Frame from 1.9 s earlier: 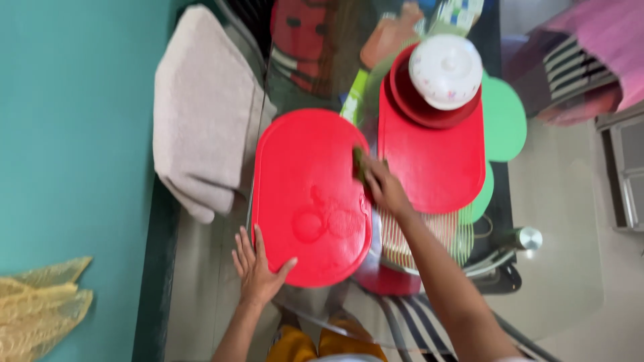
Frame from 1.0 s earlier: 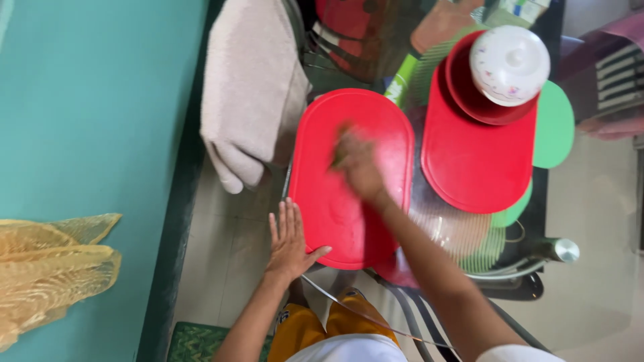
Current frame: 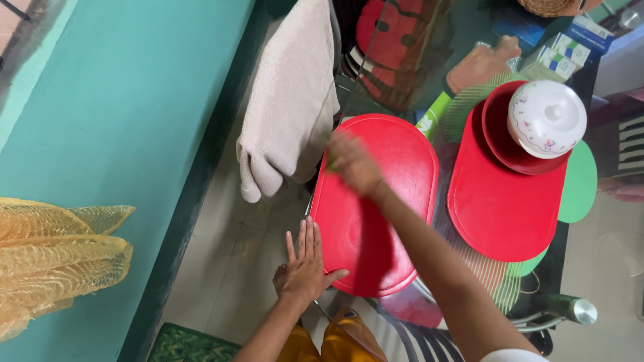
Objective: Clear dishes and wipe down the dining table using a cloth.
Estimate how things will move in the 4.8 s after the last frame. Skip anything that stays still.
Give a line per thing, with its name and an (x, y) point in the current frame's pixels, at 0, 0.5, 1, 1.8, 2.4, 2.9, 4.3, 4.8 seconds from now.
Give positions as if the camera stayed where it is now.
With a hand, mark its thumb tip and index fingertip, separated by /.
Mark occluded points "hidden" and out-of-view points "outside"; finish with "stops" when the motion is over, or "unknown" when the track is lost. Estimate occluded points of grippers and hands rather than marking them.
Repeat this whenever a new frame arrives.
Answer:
green cleaning cloth: (335, 154) (337, 208) (376, 205) (320, 277) (405, 283) (392, 262) (390, 263) (436, 311)
red oval placemat: (373, 205) (373, 205) (373, 205) (373, 205) (307, 217) (192, 272) (340, 188) (400, 177)
left hand: (348, 275)/(313, 227) (347, 276)/(316, 225) (345, 275)/(314, 224) (323, 227)/(300, 211) (247, 245)/(248, 229) (123, 301)/(127, 284) (285, 196)/(286, 182) (348, 176)/(353, 162)
right hand: (339, 168)/(334, 146) (341, 223)/(342, 198) (378, 228)/(381, 200) (323, 295)/(319, 266) (408, 293)/(413, 276) (392, 273)/(397, 254) (391, 279)/(397, 259) (430, 326)/(442, 305)

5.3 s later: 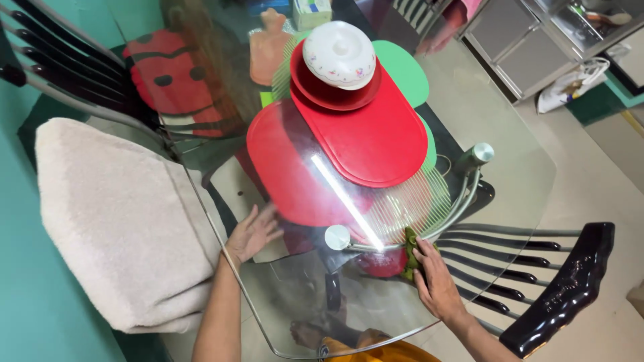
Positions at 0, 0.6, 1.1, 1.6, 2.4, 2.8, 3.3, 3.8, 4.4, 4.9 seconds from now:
green cleaning cloth: (412, 253) (302, 227) (390, 266) (292, 152) (331, 297) (185, 81) (194, 87) (285, 193) (217, 2) (184, 19)
left hand: (255, 207)/(276, 202) (184, 297)/(207, 284) (79, 313)/(131, 300) outside/(46, 212) (151, 60)/(170, 78) outside outside outside outside outside
right hand: (416, 272)/(414, 251) (309, 254)/(299, 231) (373, 260)/(401, 249) (275, 157)/(296, 136) (311, 285)/(342, 284) (164, 87)/(192, 70) (179, 91)/(206, 77) (267, 190)/(298, 184) (206, 3)/outside (175, 28)/(188, 13)

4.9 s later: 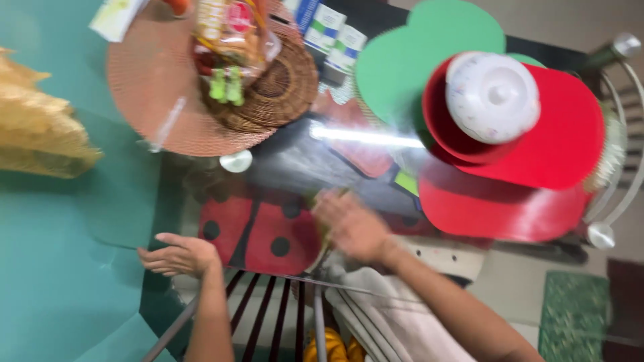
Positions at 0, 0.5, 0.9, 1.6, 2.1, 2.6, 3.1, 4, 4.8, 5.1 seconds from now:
green cleaning cloth: (328, 213) (432, 220) (348, 229) (123, 221) (149, 224) (342, 124) (346, 230) (511, 266) outside outside
left hand: (158, 233)/(140, 248) (157, 228)/(139, 242) (160, 248)/(151, 252) (162, 247)/(160, 247) (157, 251)/(156, 249) (153, 247)/(158, 243) (155, 241)/(163, 240) (335, 196)/(294, 189) (620, 360)/(584, 322) outside/(642, 324)
right hand: (335, 231)/(322, 204) (428, 228)/(426, 200) (347, 255)/(335, 223) (142, 229)/(101, 216) (167, 242)/(130, 229) (334, 138)/(335, 112) (348, 247)/(346, 216) (503, 280)/(510, 247) outside outside

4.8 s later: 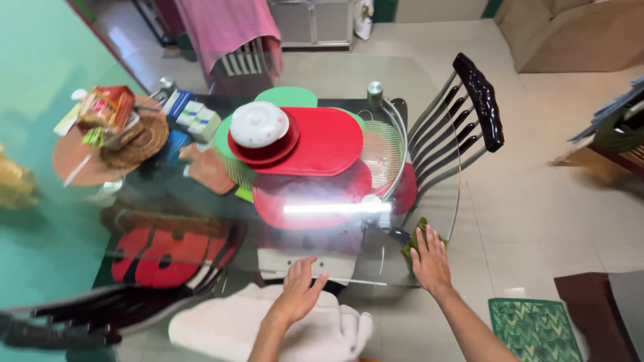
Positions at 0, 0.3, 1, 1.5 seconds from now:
green cleaning cloth: (423, 243) (424, 229) (418, 201) (409, 132)
left hand: (324, 274)/(313, 256) (404, 284)/(388, 265) (426, 194)/(403, 188) (415, 123)/(395, 121)
right hand: (411, 249)/(419, 226) (414, 234)/(418, 212) (555, 158)/(530, 158) (536, 72)/(514, 82)

